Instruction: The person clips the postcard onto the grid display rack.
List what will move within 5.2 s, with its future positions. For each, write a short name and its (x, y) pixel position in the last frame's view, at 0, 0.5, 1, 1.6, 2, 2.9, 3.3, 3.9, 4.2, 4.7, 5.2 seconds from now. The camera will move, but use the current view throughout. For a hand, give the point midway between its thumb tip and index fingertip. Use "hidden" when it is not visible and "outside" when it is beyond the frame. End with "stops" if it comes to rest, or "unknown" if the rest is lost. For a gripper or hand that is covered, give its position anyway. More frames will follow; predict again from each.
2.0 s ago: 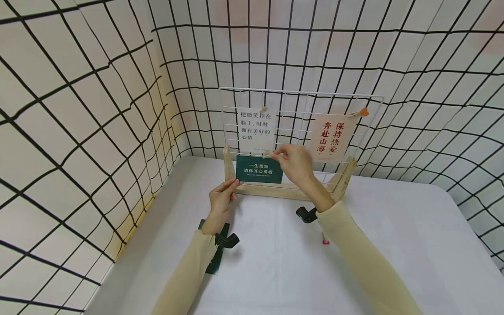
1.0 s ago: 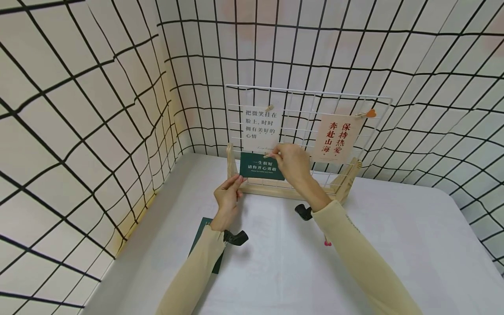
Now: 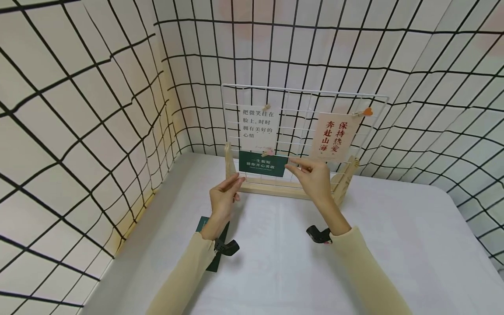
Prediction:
dark green postcard with longer text: (213, 244) (213, 244) (213, 244) (213, 244) (209, 248) (222, 244) (232, 240) (240, 237) (245, 243) stops
wooden clip with bright pink decoration: (325, 238) (325, 238) (325, 238) (325, 238) (327, 235) (331, 233) (332, 230) (331, 233) stops
left hand: (244, 177) (240, 187) (226, 205) (208, 218) (206, 221) (213, 215) (221, 212) (224, 211) (225, 218) (226, 222) (226, 223)
right hand: (291, 162) (323, 185) (338, 223) (331, 236) (331, 238) (336, 233) (336, 230) (336, 231) (334, 232) stops

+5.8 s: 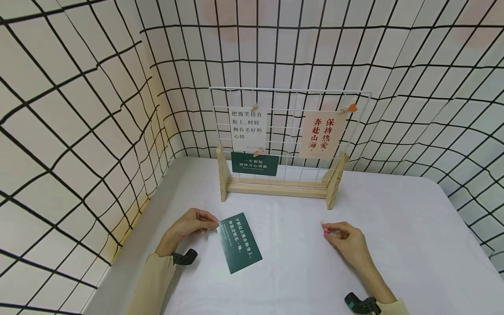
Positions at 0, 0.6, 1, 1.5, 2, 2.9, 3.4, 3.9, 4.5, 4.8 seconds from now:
dark green postcard with longer text: (239, 242) (240, 241) (241, 241) (242, 239) (253, 221) (277, 196) (294, 184) (306, 176) (311, 171) (312, 170)
wooden clip with bright pink decoration: (324, 227) (327, 224) (330, 224) (330, 224) (324, 224) (327, 210) (333, 186) (334, 164) (333, 158) (331, 158)
left hand: (221, 224) (222, 224) (223, 224) (222, 223) (231, 214) (254, 197) (270, 188) (283, 183) (290, 181) (291, 180)
right hand: (328, 230) (332, 225) (337, 226) (335, 226) (330, 225) (332, 212) (339, 188) (341, 166) (341, 158) (339, 159)

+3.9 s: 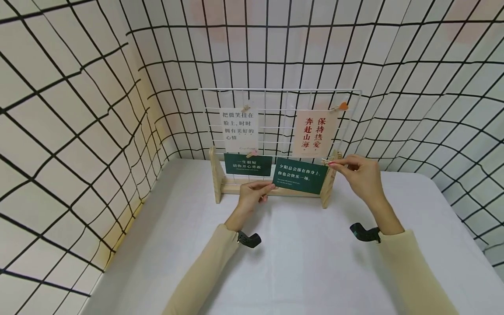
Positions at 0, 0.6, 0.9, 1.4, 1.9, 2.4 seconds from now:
dark green postcard with longer text: (300, 176) (305, 170) stops
left hand: (277, 184) (284, 181) (285, 180) stops
right hand: (335, 165) (334, 156) (332, 158) stops

